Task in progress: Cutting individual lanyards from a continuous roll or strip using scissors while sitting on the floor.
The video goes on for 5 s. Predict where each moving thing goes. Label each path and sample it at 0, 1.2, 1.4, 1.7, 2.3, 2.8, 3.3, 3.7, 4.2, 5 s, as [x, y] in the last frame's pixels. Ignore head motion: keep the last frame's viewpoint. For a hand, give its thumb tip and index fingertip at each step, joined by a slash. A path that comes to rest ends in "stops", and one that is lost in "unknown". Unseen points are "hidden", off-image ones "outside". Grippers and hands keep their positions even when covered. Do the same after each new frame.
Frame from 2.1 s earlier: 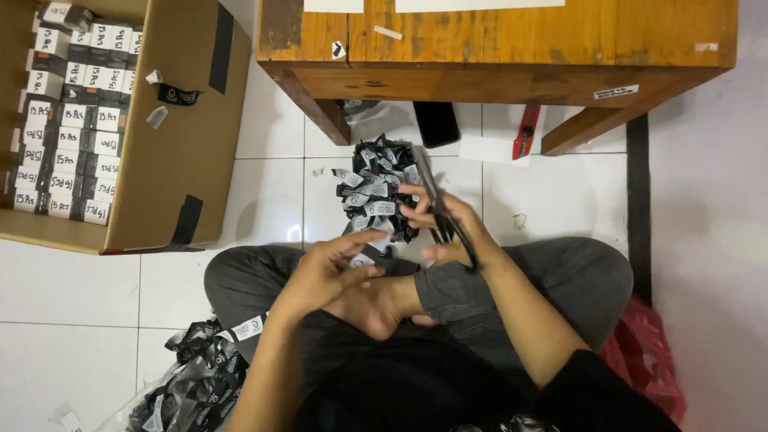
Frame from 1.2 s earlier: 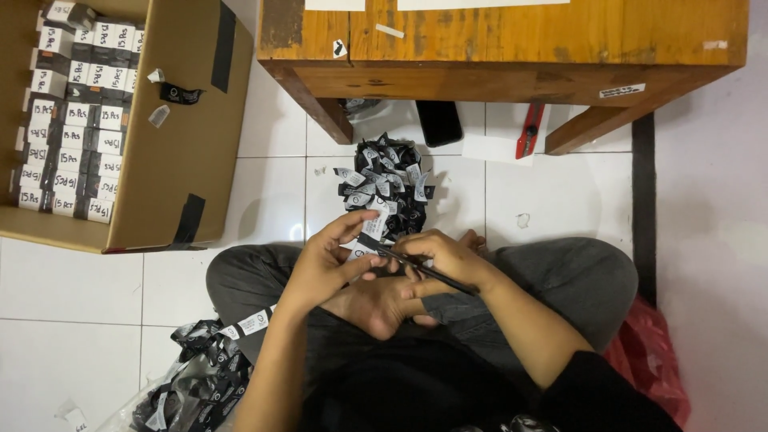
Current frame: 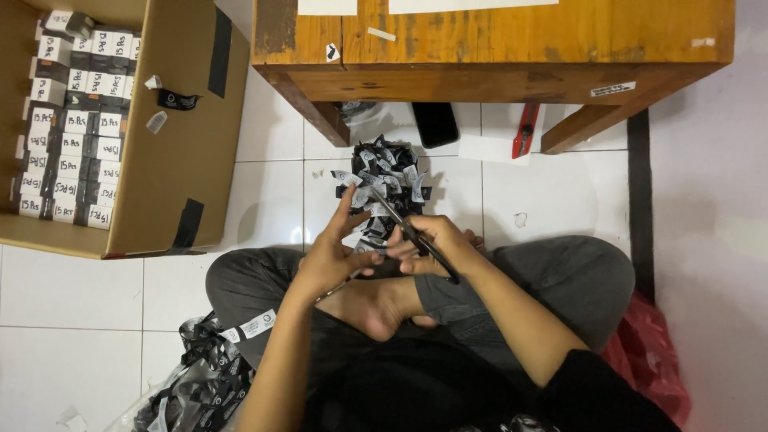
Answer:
black-handled scissors: [408, 230] [434, 211] [441, 207] [438, 207] [418, 264] [416, 268] [413, 266] [414, 266] [407, 230] [440, 206]
black ribbon strip with white labels: [364, 254] [381, 257] [382, 265] [381, 267] [346, 250] [366, 255] [367, 257] [365, 256] [371, 255] [386, 268]
left hand: [376, 257]/[352, 183] [379, 268]/[373, 206] [385, 288]/[401, 239] [379, 292]/[401, 260] [357, 266]/[360, 217] [375, 270]/[383, 225] [376, 268]/[383, 221] [374, 269]/[380, 218] [384, 266]/[347, 184] [383, 286]/[401, 260]
right hand: [398, 268]/[399, 240] [407, 237]/[419, 211] [413, 232]/[427, 206] [412, 238]/[425, 211] [409, 310]/[418, 275] [405, 306]/[428, 284] [398, 290]/[428, 279] [397, 290]/[420, 284] [386, 264]/[390, 240] [410, 236]/[418, 205]

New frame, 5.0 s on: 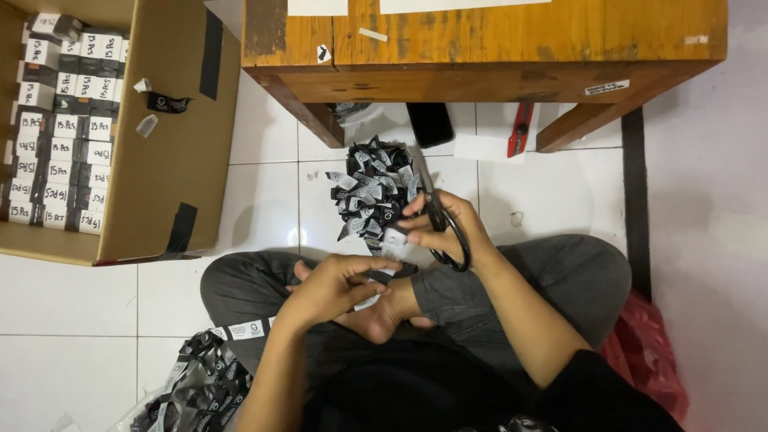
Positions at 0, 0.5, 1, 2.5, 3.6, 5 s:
black-handled scissors: [434, 209] [424, 258] [412, 267] [416, 228] [426, 259] [414, 269]
black ribbon strip with white labels: [382, 271] [335, 247] [358, 251] [379, 258] [342, 256] [365, 262]
left hand: [378, 290]/[396, 263] [344, 265]/[341, 225] [367, 269]/[371, 231] [383, 267]/[355, 192] [357, 273]/[352, 226] [381, 273]/[373, 216]
right hand: [405, 239]/[413, 208] [416, 303]/[405, 268] [398, 305]/[420, 285] [394, 249]/[399, 236] [410, 298]/[399, 257] [399, 296]/[421, 286]

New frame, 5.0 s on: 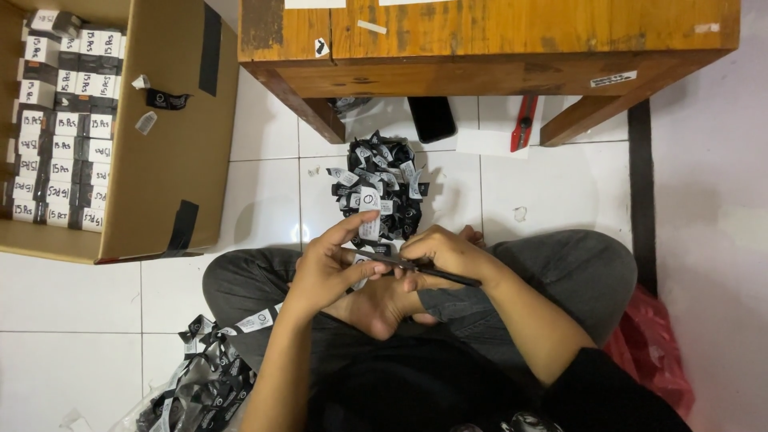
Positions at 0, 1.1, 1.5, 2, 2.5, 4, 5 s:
black-handled scissors: [413, 265] [437, 203] [432, 225] [423, 260] [422, 264] [405, 226] [437, 246]
black ribbon strip with white labels: [364, 258] [388, 257] [365, 251] [357, 249] [365, 251] [376, 262] [351, 258]
left hand: [381, 269]/[372, 212] [385, 272]/[389, 224] [370, 271]/[376, 225] [364, 269]/[364, 219] [372, 270]/[369, 221] [381, 261]/[352, 182] [359, 277]/[358, 214]
right hand: [398, 293]/[421, 282] [419, 219]/[421, 211] [430, 283]/[410, 235] [412, 302]/[417, 277] [410, 302]/[427, 280] [385, 257]/[390, 230] [430, 295]/[404, 234]

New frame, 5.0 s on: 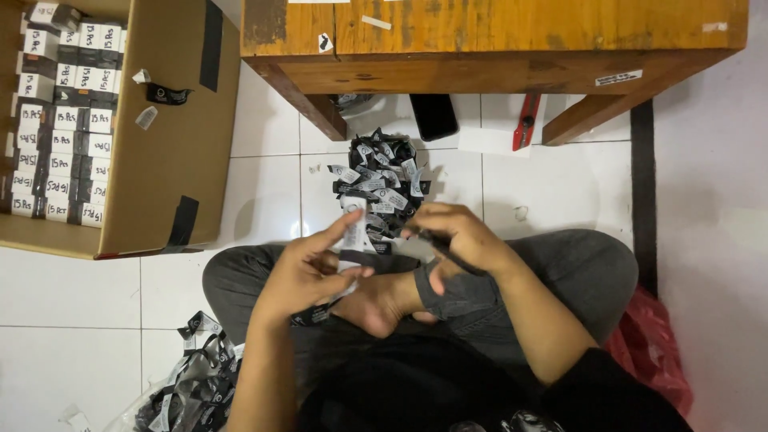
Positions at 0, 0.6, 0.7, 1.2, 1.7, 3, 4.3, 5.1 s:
black-handled scissors: [437, 244] [416, 266] [417, 266] [416, 265] [419, 266] [403, 215] [426, 243] [419, 263]
black ribbon strip with white labels: [350, 256] [361, 255] [363, 256] [364, 255] [363, 253] [378, 257] [344, 249] [365, 253]
left hand: [358, 274]/[357, 211] [368, 271]/[367, 204] [370, 275]/[370, 210] [370, 272]/[367, 208] [370, 270]/[365, 203] [388, 259]/[358, 178] [356, 265]/[356, 213] [374, 267]/[380, 217]
right hand: [430, 292]/[403, 232] [426, 317]/[399, 275] [424, 317]/[402, 277] [422, 320]/[413, 278] [418, 327]/[408, 274] [382, 251]/[388, 228] [415, 288]/[419, 260] [406, 296]/[414, 277]

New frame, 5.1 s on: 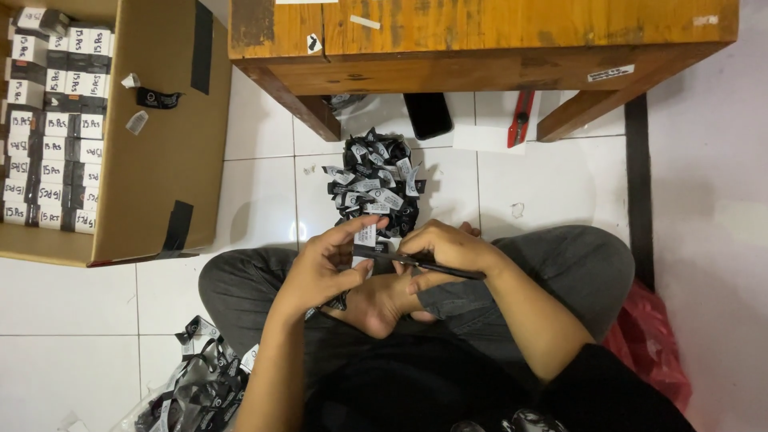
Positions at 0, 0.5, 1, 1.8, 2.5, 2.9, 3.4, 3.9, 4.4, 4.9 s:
black-handled scissors: [416, 263] [419, 240] [406, 225] [433, 211] [442, 237] [422, 257] [421, 257] [418, 255] [397, 226] [437, 208]
black ribbon strip with white labels: [362, 254] [360, 264] [376, 261] [387, 259] [344, 243] [364, 253] [367, 254] [367, 258] [379, 261] [388, 259]
left hand: [372, 268]/[377, 218] [371, 253]/[353, 173] [382, 262]/[346, 177] [390, 273]/[375, 195] [351, 268]/[347, 206] [369, 271]/[373, 217] [372, 271]/[377, 222] [374, 269]/[380, 212] [381, 264]/[338, 181] [374, 275]/[384, 206]
right hand: [404, 296]/[412, 277] [402, 283]/[420, 262] [387, 256]/[396, 245] [409, 217]/[413, 209] [417, 276]/[412, 237] [410, 295]/[433, 275] [401, 287]/[426, 274] [401, 284]/[425, 275] [383, 257]/[389, 246] [408, 227]/[420, 216]

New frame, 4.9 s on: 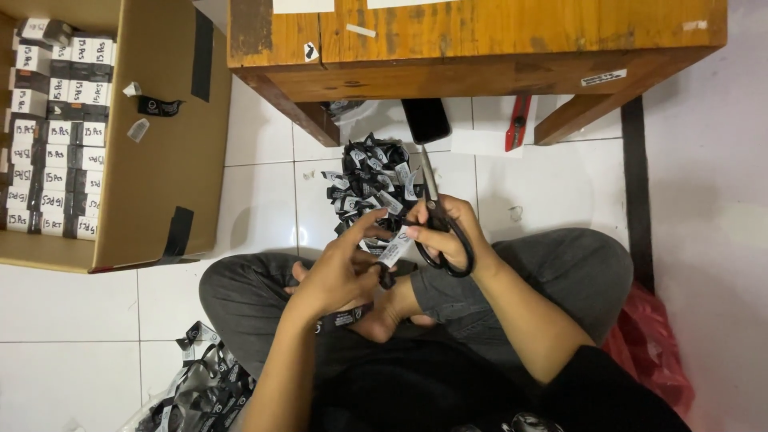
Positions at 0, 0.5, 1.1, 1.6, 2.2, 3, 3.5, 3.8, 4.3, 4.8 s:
black-handled scissors: [437, 211] [453, 203] [440, 218] [444, 245] [430, 271] [426, 272] [425, 274] [426, 274] [417, 220] [412, 225]
black ribbon strip with white labels: [389, 262] [398, 263] [394, 276] [355, 262] [376, 268] [379, 270] [377, 278] [377, 281] [375, 265] [386, 257]
left hand: [375, 277]/[385, 209] [388, 285]/[393, 217] [393, 298]/[413, 256] [374, 280]/[376, 217] [385, 283]/[394, 230] [388, 286]/[396, 236] [388, 293]/[396, 236] [388, 297]/[396, 233] [380, 257]/[336, 180] [388, 269]/[358, 190]
right hand: [408, 230]/[421, 219] [423, 216]/[437, 209] [429, 262]/[424, 225] [436, 290]/[443, 260] [417, 308]/[422, 284] [423, 310]/[427, 285] [422, 313]/[429, 286] [420, 310]/[430, 286] [397, 253]/[406, 235] [397, 251]/[401, 243]

